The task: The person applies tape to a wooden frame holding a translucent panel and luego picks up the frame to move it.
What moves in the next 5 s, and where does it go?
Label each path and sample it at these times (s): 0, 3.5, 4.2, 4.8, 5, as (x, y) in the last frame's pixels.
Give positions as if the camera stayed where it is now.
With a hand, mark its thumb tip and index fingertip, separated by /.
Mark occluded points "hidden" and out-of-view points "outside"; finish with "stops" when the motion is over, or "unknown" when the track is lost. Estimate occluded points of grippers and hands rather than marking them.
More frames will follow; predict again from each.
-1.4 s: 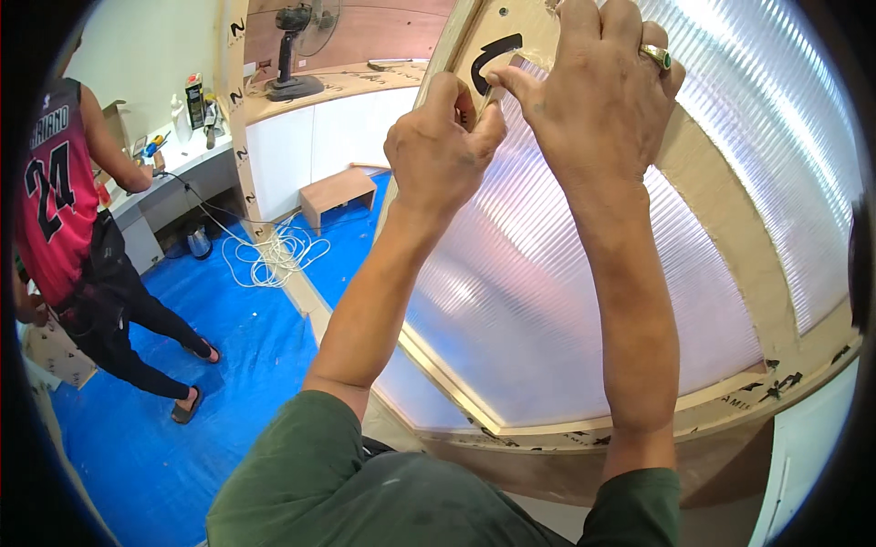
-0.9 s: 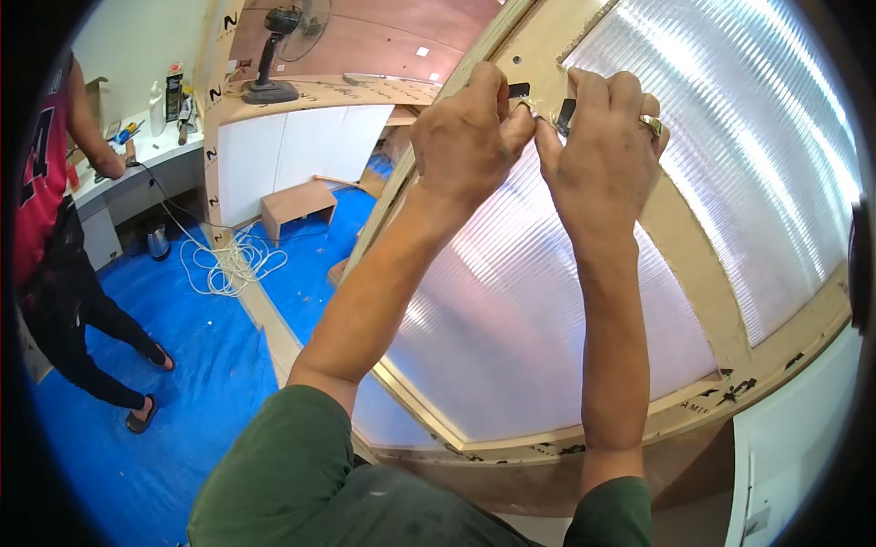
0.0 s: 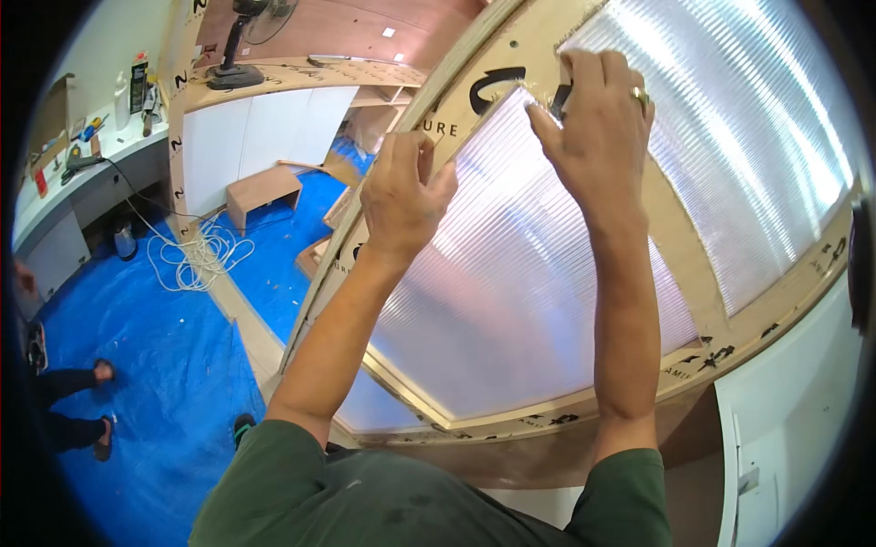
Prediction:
wooden frame with translucent ribbed panels: (541, 260) (492, 298) (507, 291) (511, 289) (509, 282)
left hand: (443, 168)/(424, 150) (371, 235)/(350, 231) (398, 193)/(383, 193) (380, 220)/(365, 224) (383, 228)/(371, 230)
right hand: (543, 106)/(572, 64) (545, 61)/(559, 44) (537, 62)/(546, 44) (545, 75)/(560, 56) (521, 81)/(561, 55)

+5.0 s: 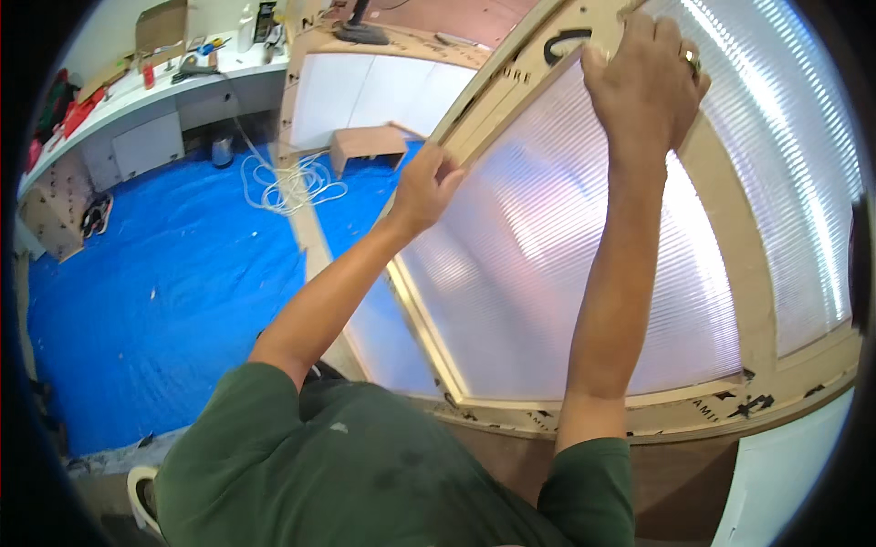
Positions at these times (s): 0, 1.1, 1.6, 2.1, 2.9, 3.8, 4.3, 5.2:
wooden frame with translucent ribbed panels: (561, 246) (597, 265) (507, 320) (496, 291) (533, 319) (539, 282) (533, 295) (553, 284)
left hand: (458, 172)/(447, 170) (652, 129)/(697, 116) (581, 329)/(630, 312) (398, 341)/(425, 341) (393, 320)/(402, 298) (369, 280)/(381, 258) (365, 284)/(376, 251) (412, 360)/(417, 350)
right hand: (593, 45)/(631, 27) (723, 338)/(765, 332) (545, 422)/(558, 423) (415, 373)/(437, 364) (423, 382)/(440, 363) (426, 386)/(441, 361) (422, 387)/(439, 361) (394, 291)/(402, 267)

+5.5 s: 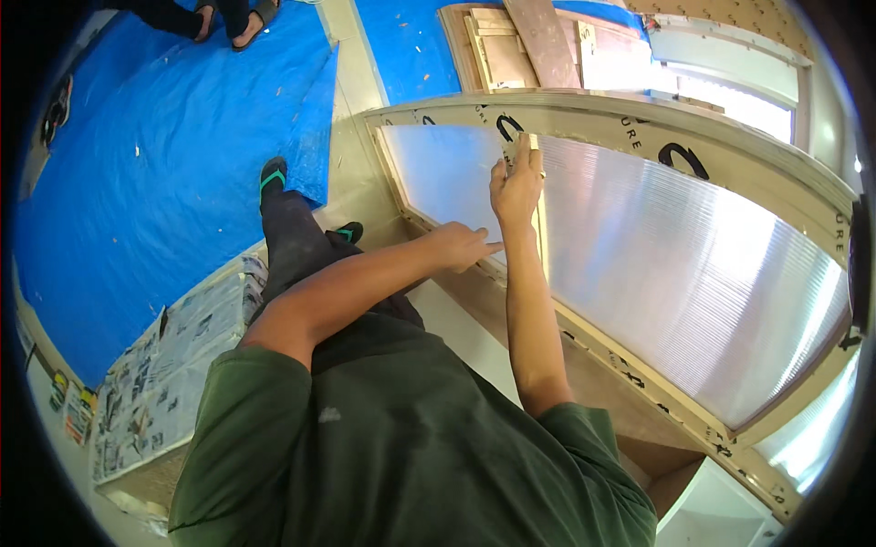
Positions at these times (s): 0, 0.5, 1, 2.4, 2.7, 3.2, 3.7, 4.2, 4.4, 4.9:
wooden frame with translucent ribbed panels: (677, 260) (624, 234) (611, 153) (658, 220) (685, 185) (687, 219) (712, 277) (720, 290) (710, 281) (736, 317)
left hand: (463, 257)/(489, 247) (413, 210)/(428, 207) (453, 215)/(473, 210) (514, 275)/(531, 268) (515, 287)/(531, 282) (568, 317)/(557, 303) (658, 384)/(658, 373) (654, 391)/(684, 383) (614, 357)/(646, 354) (694, 415)/(718, 408)
right hand: (502, 163)/(524, 133) (480, 149)/(505, 130) (488, 254)/(518, 231) (529, 275)/(531, 275) (532, 275)/(528, 274) (585, 328)/(586, 323) (658, 403)/(662, 391) (683, 416)/(686, 418) (700, 400)/(701, 419) (693, 397)/(695, 425)

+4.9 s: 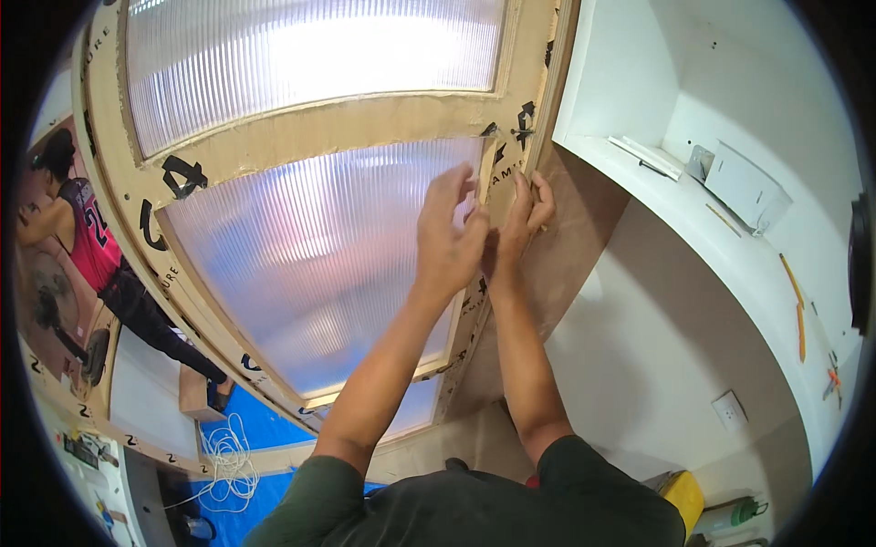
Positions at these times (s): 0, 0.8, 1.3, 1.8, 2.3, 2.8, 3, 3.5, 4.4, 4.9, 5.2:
wooden frame with translucent ribbed panels: (335, 246) (333, 258) (335, 253) (342, 251) (344, 293) (340, 292) (336, 293) (339, 290) (344, 270) (350, 275) (348, 277)
left hand: (482, 217)/(469, 170) (488, 189)/(472, 163) (301, 176)/(342, 155) (140, 251)/(171, 205) (156, 227)/(104, 217) (218, 318)/(166, 318) (261, 357)/(210, 370) (289, 391)/(247, 404) (263, 378)/(215, 376) stops
right hand: (480, 202)/(520, 175) (474, 214)/(515, 179) (477, 213)/(516, 173) (477, 211)/(514, 172) (470, 206)/(510, 172) (479, 205)/(513, 173) (478, 205)/(512, 175) (499, 202)/(531, 172) (484, 213)/(520, 182) stops

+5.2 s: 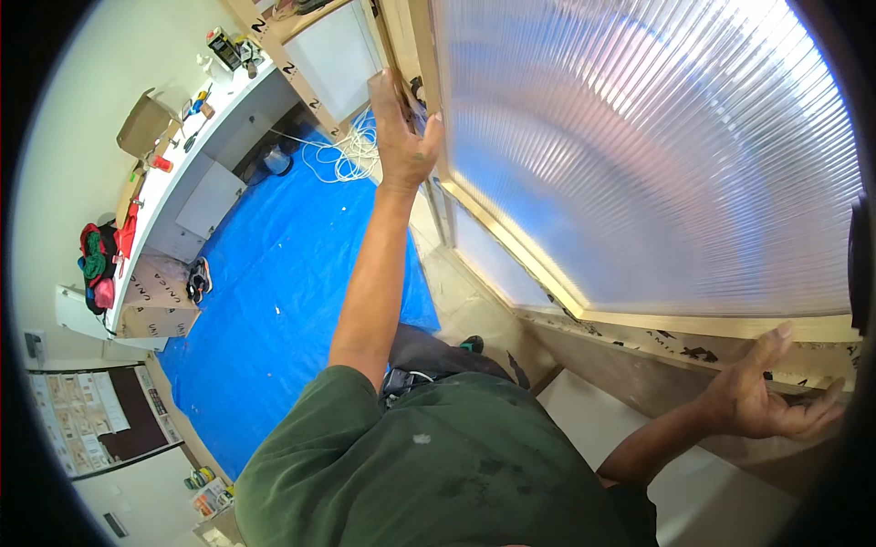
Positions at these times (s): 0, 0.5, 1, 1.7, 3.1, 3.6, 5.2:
wooden frame with translucent ribbed panels: (637, 144) (644, 115) (647, 50) (627, 13) (707, 74) (723, 51) (679, 14)
left hand: (437, 116)/(386, 72) (443, 106)/(388, 71) (437, 11)/outside unknown

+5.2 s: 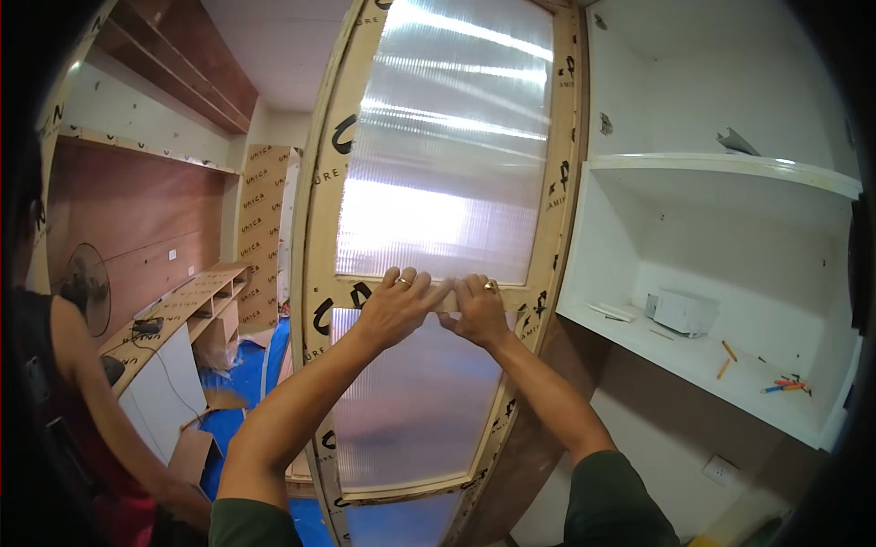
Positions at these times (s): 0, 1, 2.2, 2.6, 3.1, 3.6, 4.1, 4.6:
wooden frame with translucent ribbed panels: (418, 349) (390, 420) (421, 426) (414, 422) (416, 421) (403, 393) (408, 391) (434, 397)
right hand: (441, 313)/(451, 284) (454, 368)/(467, 346) (443, 508)/(429, 494) (441, 509)/(427, 495) (437, 507)/(427, 492) (437, 508)/(425, 492) (381, 513)/(372, 501) (401, 503)/(403, 505)

